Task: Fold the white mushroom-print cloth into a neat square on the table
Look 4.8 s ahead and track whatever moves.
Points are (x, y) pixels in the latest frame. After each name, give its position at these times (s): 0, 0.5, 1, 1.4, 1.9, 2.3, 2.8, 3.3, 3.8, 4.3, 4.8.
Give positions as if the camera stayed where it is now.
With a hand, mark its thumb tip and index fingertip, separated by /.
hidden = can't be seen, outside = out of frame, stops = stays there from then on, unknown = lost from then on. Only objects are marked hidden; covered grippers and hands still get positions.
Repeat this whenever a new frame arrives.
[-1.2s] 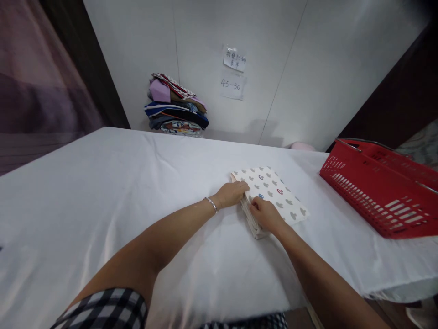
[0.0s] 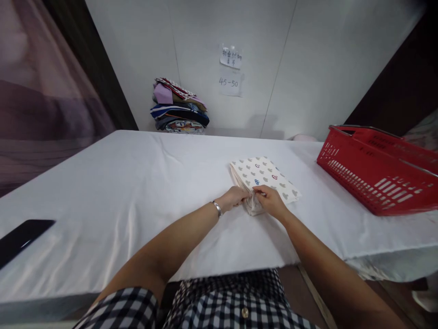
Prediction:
left hand: (252, 195)/(246, 199) (254, 205)/(250, 207) (250, 213)/(247, 214) (249, 197)/(248, 201) (246, 195)/(244, 199) (245, 188)/(242, 191) (241, 183)/(239, 186) (237, 176)/(237, 179) (235, 170)/(235, 174) (234, 167)/(234, 171) (233, 166)/(234, 168)
right hand: (258, 194)/(251, 190) (289, 186)/(289, 182) (287, 187)/(287, 183) (258, 185)/(254, 182) (254, 187)/(251, 184) (254, 189)/(250, 184) (247, 176)/(243, 174) (245, 178)/(242, 176) (244, 178)/(239, 174) (250, 173)/(247, 170) (252, 159)/(255, 164)

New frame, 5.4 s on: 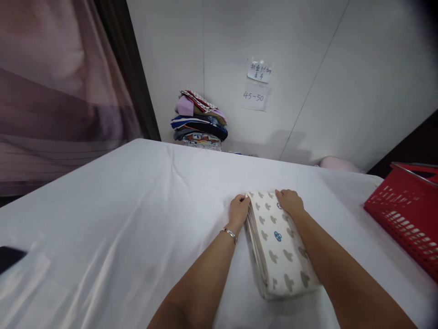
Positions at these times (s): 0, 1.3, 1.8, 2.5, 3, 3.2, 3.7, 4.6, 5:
left hand: (248, 200)/(248, 204) (247, 195)/(248, 197) (246, 195)/(248, 196) (248, 206)/(246, 200) (257, 237)/(261, 234) (259, 239)/(260, 245) (261, 236)/(258, 242) (257, 229)/(255, 230) (255, 226)/(255, 227)
right hand: (278, 191)/(279, 197) (252, 195)/(250, 189) (253, 201)/(252, 192) (267, 246)/(261, 236) (266, 246)/(259, 245) (266, 246)/(260, 247) (267, 247)/(258, 243) (267, 244)/(257, 236) (267, 240)/(261, 233)

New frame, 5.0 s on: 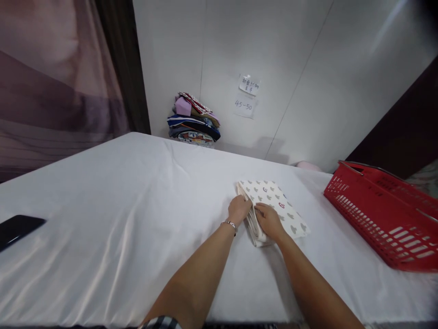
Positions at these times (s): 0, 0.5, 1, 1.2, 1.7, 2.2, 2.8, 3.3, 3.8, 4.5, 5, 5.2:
white mushroom-print cloth: (270, 209) (271, 209) (270, 210) (271, 210) (271, 211) (271, 212) (271, 212) (270, 205) (262, 208) (280, 215) stops
left hand: (247, 203)/(247, 205) (245, 199)/(245, 202) (243, 195)/(244, 199) (243, 195)/(243, 198) (241, 193)/(243, 197) (241, 192)/(243, 197) (243, 189)/(243, 194) (243, 187)/(241, 193) (246, 187)/(237, 187) (262, 218)/(255, 212) (251, 193)/(251, 190) (250, 210)/(248, 203)
right hand: (257, 211)/(251, 208) (251, 203)/(244, 199) (249, 203)/(243, 199) (248, 204)/(243, 200) (247, 204)/(243, 195) (245, 205)/(242, 195) (243, 207)/(241, 195) (242, 230)/(243, 210) (296, 229)/(294, 217) (312, 211)/(319, 209) unknown

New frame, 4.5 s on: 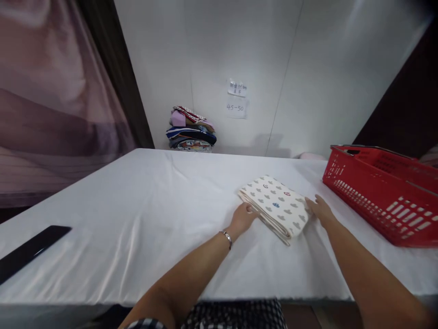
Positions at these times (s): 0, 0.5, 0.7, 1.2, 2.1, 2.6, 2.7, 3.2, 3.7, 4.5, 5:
white mushroom-print cloth: (275, 206) (275, 206) (277, 205) (272, 207) (274, 207) (256, 203) (250, 203) stops
left hand: (255, 210)/(249, 205) (245, 188)/(245, 185) (245, 204)/(243, 198) (265, 191)/(263, 182) (254, 189)/(248, 181) (240, 193)/(231, 184) (233, 195)/(224, 187) (261, 223)/(264, 215) (279, 223)/(280, 222) (280, 218)/(278, 222) (280, 225)/(282, 228)

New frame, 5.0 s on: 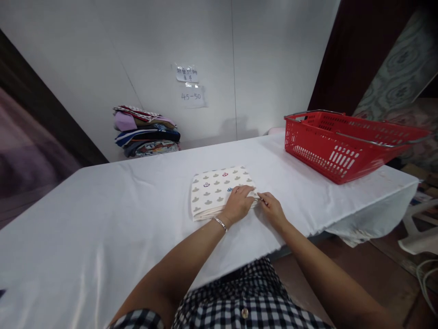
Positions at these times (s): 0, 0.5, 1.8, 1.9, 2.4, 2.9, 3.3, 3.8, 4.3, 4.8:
left hand: (251, 200)/(254, 203) (254, 198)/(256, 199) (254, 198)/(261, 186) (254, 198)/(260, 186) (237, 205)/(239, 202) (235, 205)/(236, 202) (240, 204)/(238, 203) (240, 198)/(242, 200) (242, 202)/(244, 202) (243, 203)/(243, 205)

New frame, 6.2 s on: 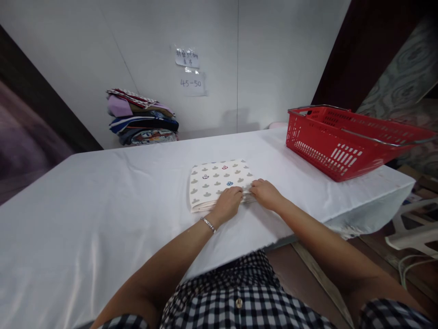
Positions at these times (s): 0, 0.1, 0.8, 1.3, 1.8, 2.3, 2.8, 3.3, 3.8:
left hand: (241, 198)/(242, 200) (241, 198)/(243, 200) (240, 198)/(243, 199) (239, 199)/(242, 199) (235, 202)/(238, 199) (197, 206)/(200, 204) (213, 202)/(215, 202) stops
right hand: (252, 193)/(253, 197) (252, 193)/(253, 197) (255, 197)/(251, 195) (257, 196)/(249, 194) (256, 199)/(251, 195) (257, 200)/(251, 195) (236, 198)/(233, 197) stops

